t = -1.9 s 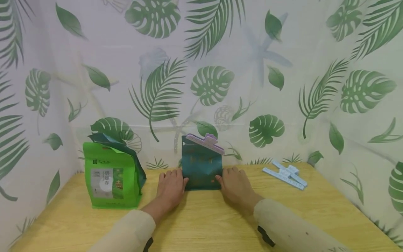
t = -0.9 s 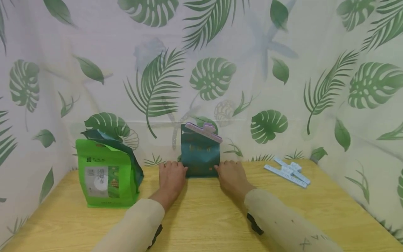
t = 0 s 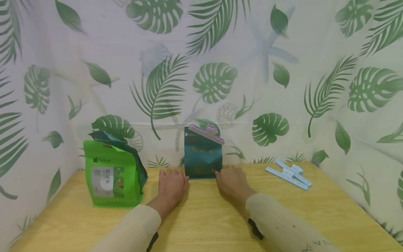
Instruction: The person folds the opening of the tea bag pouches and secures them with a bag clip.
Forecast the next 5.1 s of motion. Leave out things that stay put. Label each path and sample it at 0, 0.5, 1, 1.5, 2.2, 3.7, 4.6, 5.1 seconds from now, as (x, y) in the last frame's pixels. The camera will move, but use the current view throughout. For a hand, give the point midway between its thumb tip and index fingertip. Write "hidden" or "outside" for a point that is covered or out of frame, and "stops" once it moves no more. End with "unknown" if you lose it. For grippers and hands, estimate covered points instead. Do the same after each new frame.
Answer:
left hand: (191, 174) (190, 182) (184, 185) (180, 187) (174, 192) (147, 201) (110, 185) (112, 187)
right hand: (226, 173) (223, 178) (218, 179) (212, 181) (200, 184) (172, 191) (155, 191) (151, 197)

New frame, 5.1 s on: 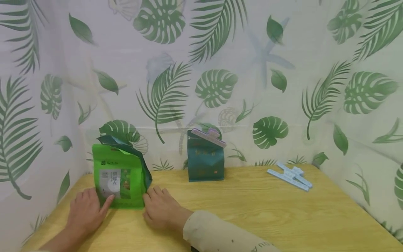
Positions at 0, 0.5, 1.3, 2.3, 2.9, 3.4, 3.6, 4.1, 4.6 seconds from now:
bright green tea pouch: (119, 177) (121, 178) (132, 179) (152, 177) (164, 176) (177, 176) (183, 175) (192, 174) (201, 174)
left hand: (118, 189) (120, 190) (133, 190) (149, 189) (160, 189) (171, 188) (176, 188) (184, 187) (192, 185)
right hand: (156, 198) (158, 199) (168, 197) (187, 194) (198, 193) (206, 190) (210, 189) (217, 188) (226, 189)

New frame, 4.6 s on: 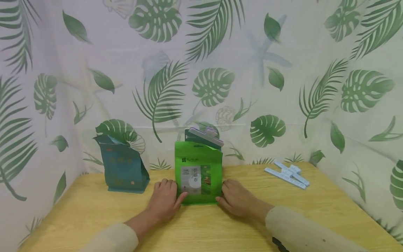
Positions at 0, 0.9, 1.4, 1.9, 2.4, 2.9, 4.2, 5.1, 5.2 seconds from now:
left hand: (189, 185) (194, 187) (192, 181) (191, 161) (199, 140) (213, 145) (215, 152) stops
right hand: (223, 188) (230, 190) (231, 182) (231, 161) (228, 154) (229, 157) (227, 160) (278, 170) (283, 172)

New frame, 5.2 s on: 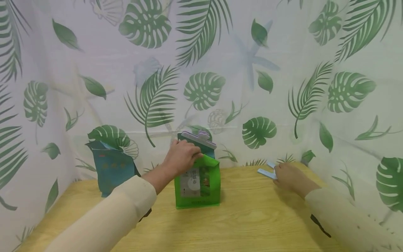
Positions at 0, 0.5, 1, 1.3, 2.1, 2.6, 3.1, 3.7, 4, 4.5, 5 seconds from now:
light blue bag clip: (275, 176) (275, 179) (271, 187) (271, 192) (246, 168) (238, 162) (232, 164) (222, 163) (215, 161) (207, 158) (205, 155)
left hand: (208, 154) (208, 154) (208, 155) (209, 154) (209, 155) (208, 155) (209, 156) (207, 154) (209, 155) (205, 152) (196, 152)
right hand: (276, 173) (279, 177) (272, 182) (270, 181) (248, 162) (242, 157) (238, 159) (229, 157) (223, 156) (213, 151) (215, 150)

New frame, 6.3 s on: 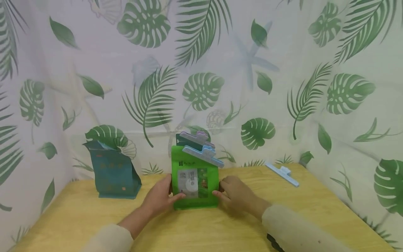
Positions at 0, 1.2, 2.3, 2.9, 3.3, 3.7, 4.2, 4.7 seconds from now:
bright green tea pouch: (195, 178) (197, 169) stops
left hand: (189, 183) (187, 184) (172, 192) (165, 194) (163, 195) (156, 195) (146, 195) (135, 194)
right hand: (222, 187) (223, 185) (215, 192) (203, 189) (196, 190) (190, 191) (183, 193) (173, 196)

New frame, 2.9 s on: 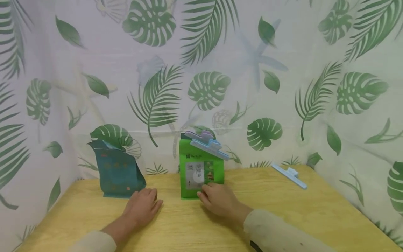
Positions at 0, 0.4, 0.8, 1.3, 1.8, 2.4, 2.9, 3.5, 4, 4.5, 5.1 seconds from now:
open teal tea pouch: (120, 170) (120, 170) (120, 170) (120, 170) (120, 170) (120, 170) (119, 170) (120, 173) (126, 181) (131, 186) (142, 188)
left hand: (169, 195) (168, 196) (160, 196) (150, 196) (139, 194) (119, 189) (116, 187) (118, 187) (125, 189) (134, 196) (143, 199)
right hand: (208, 190) (201, 191) (195, 192) (187, 194) (177, 196) (168, 195) (155, 188) (150, 196) (154, 203) (162, 206) (174, 210)

